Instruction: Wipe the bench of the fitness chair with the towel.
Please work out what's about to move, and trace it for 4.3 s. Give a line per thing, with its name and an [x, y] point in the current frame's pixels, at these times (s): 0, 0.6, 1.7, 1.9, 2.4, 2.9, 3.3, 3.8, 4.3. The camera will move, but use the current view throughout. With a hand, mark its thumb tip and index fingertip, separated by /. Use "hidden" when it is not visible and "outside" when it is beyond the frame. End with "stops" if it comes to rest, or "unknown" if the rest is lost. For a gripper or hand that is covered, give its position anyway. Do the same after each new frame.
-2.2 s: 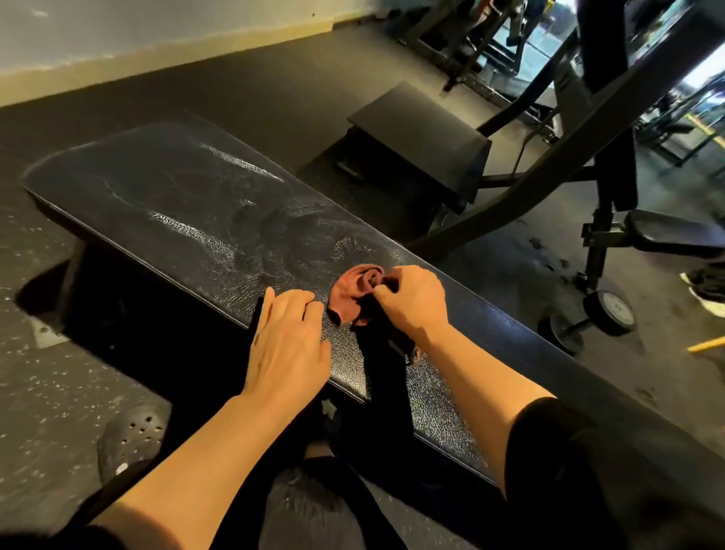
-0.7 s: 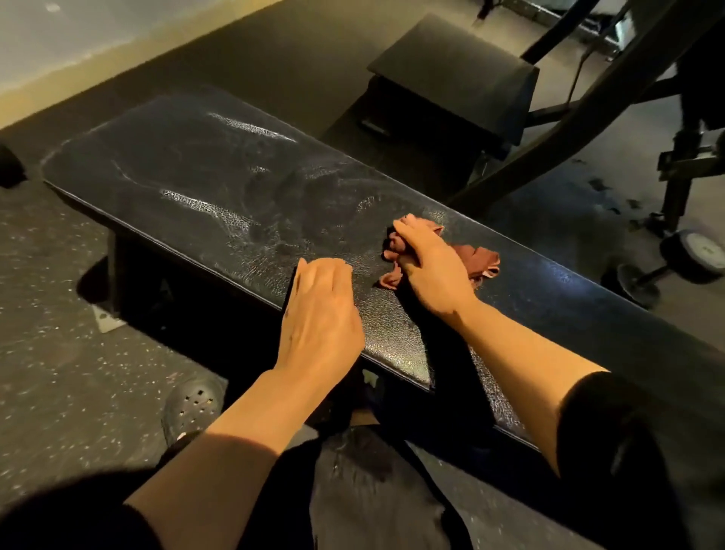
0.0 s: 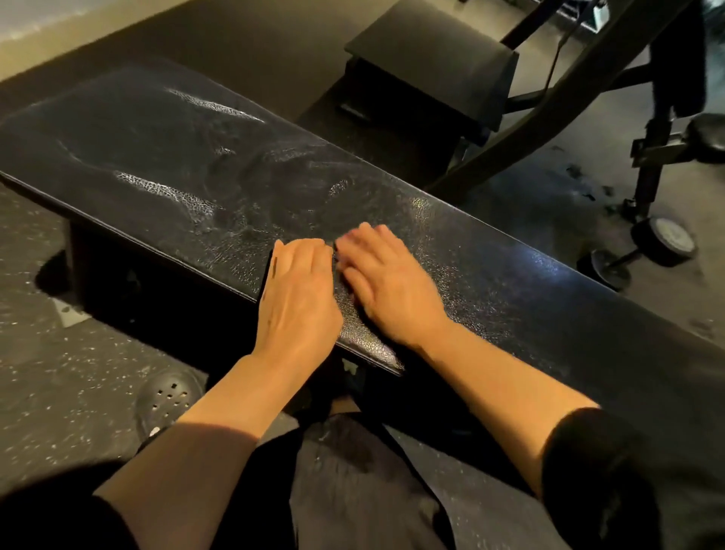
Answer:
reddish-brown towel: [353, 252] [408, 182] [386, 163] [292, 157] [362, 183] [393, 230] [239, 224] [269, 231] [170, 188]
left hand: [315, 288]/[327, 260] [300, 270]/[288, 233] [291, 267]/[277, 233] [278, 267]/[268, 233] [259, 277]/[246, 241] [251, 316]/[231, 264] [207, 327]/[198, 277] [203, 288]/[182, 247] [144, 271]/[113, 228]
right hand: [349, 265]/[341, 245] [383, 185]/[390, 179] [360, 166]/[369, 162] [255, 180]/[258, 159] [328, 202]/[337, 200] [371, 252]/[373, 238] [210, 270]/[218, 237] [236, 276]/[255, 239] [136, 221]/[160, 194]

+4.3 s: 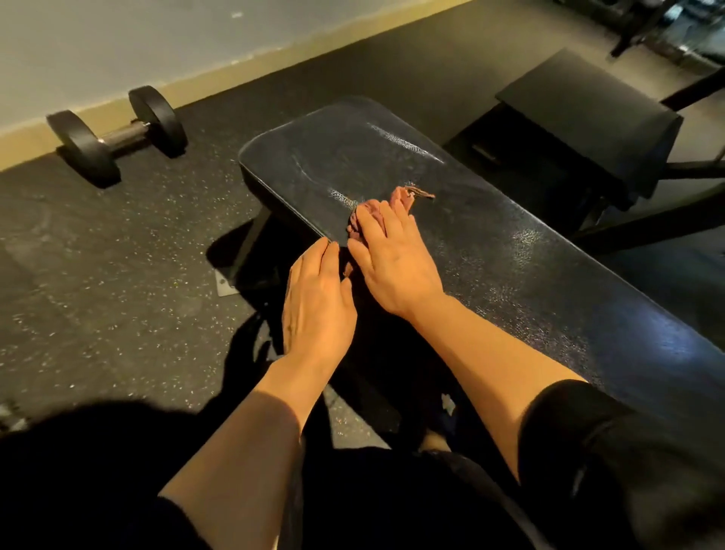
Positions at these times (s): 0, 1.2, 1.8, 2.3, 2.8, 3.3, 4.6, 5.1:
reddish-brown towel: [379, 213] [391, 212] [467, 217] [450, 201] [412, 175] [398, 166] [372, 144] [364, 155]
left hand: [344, 278]/[329, 237] [377, 254]/[375, 225] [426, 263]/[425, 233] [418, 241]/[403, 210] [387, 224]/[370, 190] [365, 221]/[347, 188] [342, 202]/[323, 173] [352, 207]/[329, 171]
right hand: [353, 237]/[363, 215] [375, 208]/[373, 190] [469, 183]/[469, 178] [452, 170]/[457, 166] [404, 151]/[413, 156] [381, 148]/[388, 154] [354, 137]/[364, 144] [346, 147]/[350, 142]

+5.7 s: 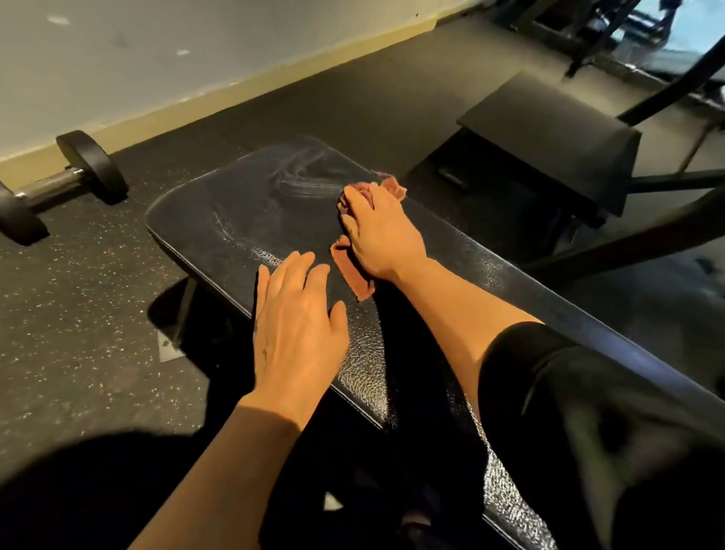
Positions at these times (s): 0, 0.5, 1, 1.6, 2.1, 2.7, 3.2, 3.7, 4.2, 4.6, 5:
reddish-brown towel: [362, 229] [309, 247] [289, 262] [233, 246] [188, 206] [198, 238] [223, 223] [243, 206] [274, 193] [289, 208] [338, 202]
left hand: [337, 305]/[321, 267] [265, 342]/[238, 291] [217, 310]/[184, 264] [204, 296]/[176, 252] [174, 283]/[134, 242] [181, 274]/[140, 232] [239, 277]/[176, 229] [270, 293]/[231, 248] [279, 280]/[253, 241] [288, 282]/[271, 245] [294, 279]/[279, 243]
right hand: [344, 212]/[347, 203] [279, 261]/[288, 238] [262, 280]/[269, 240] [209, 286]/[212, 247] [165, 234]/[157, 209] [161, 229]/[148, 205] [191, 220]/[180, 192] [220, 196]/[211, 181] [255, 181]/[246, 166] [270, 213]/[261, 202] [319, 199]/[318, 187]

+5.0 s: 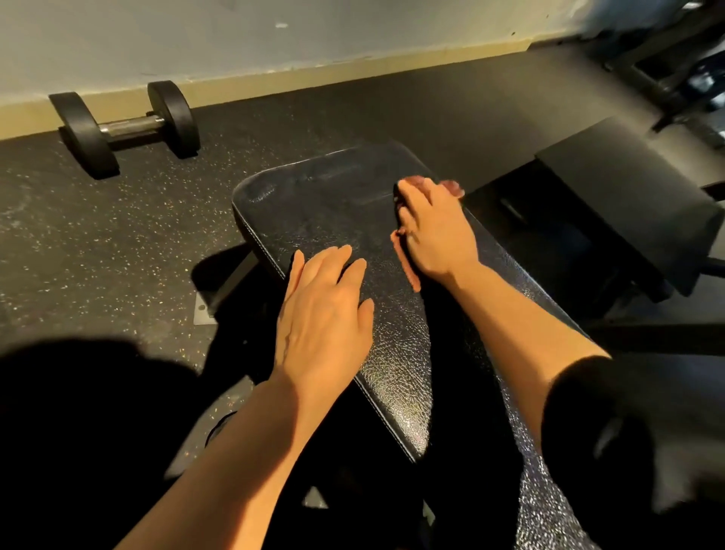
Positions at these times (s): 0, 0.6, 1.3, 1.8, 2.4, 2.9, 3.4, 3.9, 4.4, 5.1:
reddish-brown towel: [419, 221] [410, 266] [309, 311] [111, 540] hidden hidden hidden outside [562, 444] [612, 532]
left hand: [366, 296]/[359, 254] [379, 301]/[371, 258] [296, 276]/[299, 272] unknown
right hand: [404, 215]/[401, 200] [393, 259]/[390, 231] [350, 290]/[339, 231] [253, 338]/[262, 308] unknown

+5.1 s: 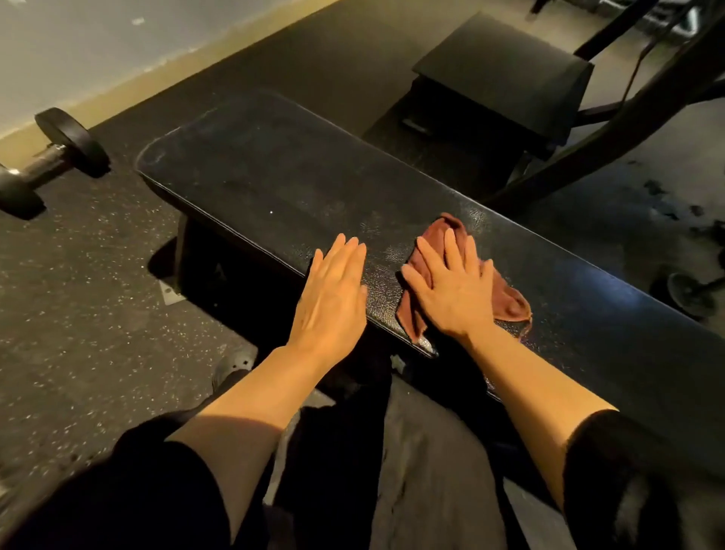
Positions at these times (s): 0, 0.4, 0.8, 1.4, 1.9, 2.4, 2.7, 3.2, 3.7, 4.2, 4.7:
reddish-brown towel: [455, 284] [440, 311] [315, 228] [283, 205] [270, 159] [222, 148] [207, 150] [239, 127] [257, 114] [276, 125] [245, 153]
left hand: [357, 279]/[357, 237] [342, 280]/[337, 237] [239, 259]/[233, 213] [217, 251]/[207, 202] [201, 213]/[176, 181] [189, 210]/[141, 178] [195, 212]/[147, 178] [223, 201]/[177, 163] [250, 204]/[226, 174] [268, 207]/[245, 181] [224, 211]/[204, 184]
right hand: [408, 264]/[425, 236] [392, 315]/[405, 268] [262, 243]/[278, 200] [247, 204]/[244, 176] [232, 154]/[237, 133] [177, 148]/[179, 127] [165, 147]/[163, 131] [195, 125]/[200, 117] [207, 106]/[222, 111] [235, 121]/[241, 104] [210, 169]/[213, 150]

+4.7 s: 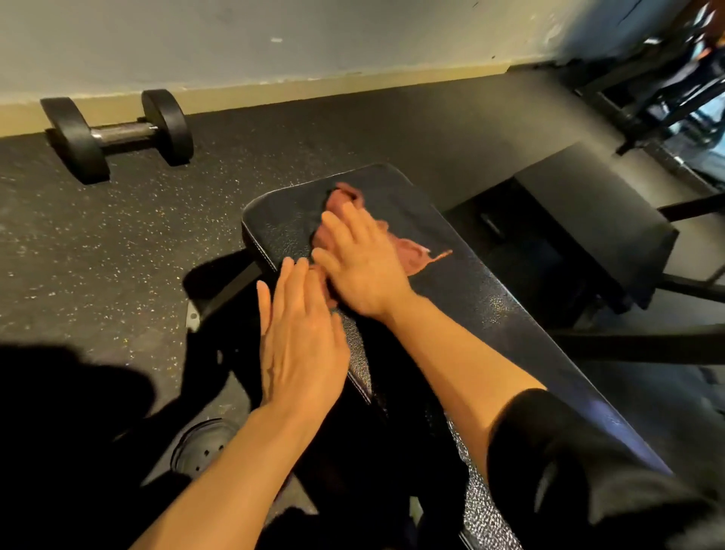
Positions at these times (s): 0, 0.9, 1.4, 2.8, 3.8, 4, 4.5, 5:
reddish-brown towel: [365, 240] [358, 308] [393, 360] [590, 442] [547, 549] outside outside outside
left hand: [326, 312]/[316, 271] [283, 312]/[276, 265] [306, 363]/[317, 304] [462, 475]/[471, 436] outside/[507, 523] outside outside outside/[551, 527]
right hand: [322, 246]/[329, 221] [304, 326]/[313, 272] [349, 389]/[355, 324] [553, 407]/[570, 376] outside/[515, 497] outside outside outside/[571, 505]

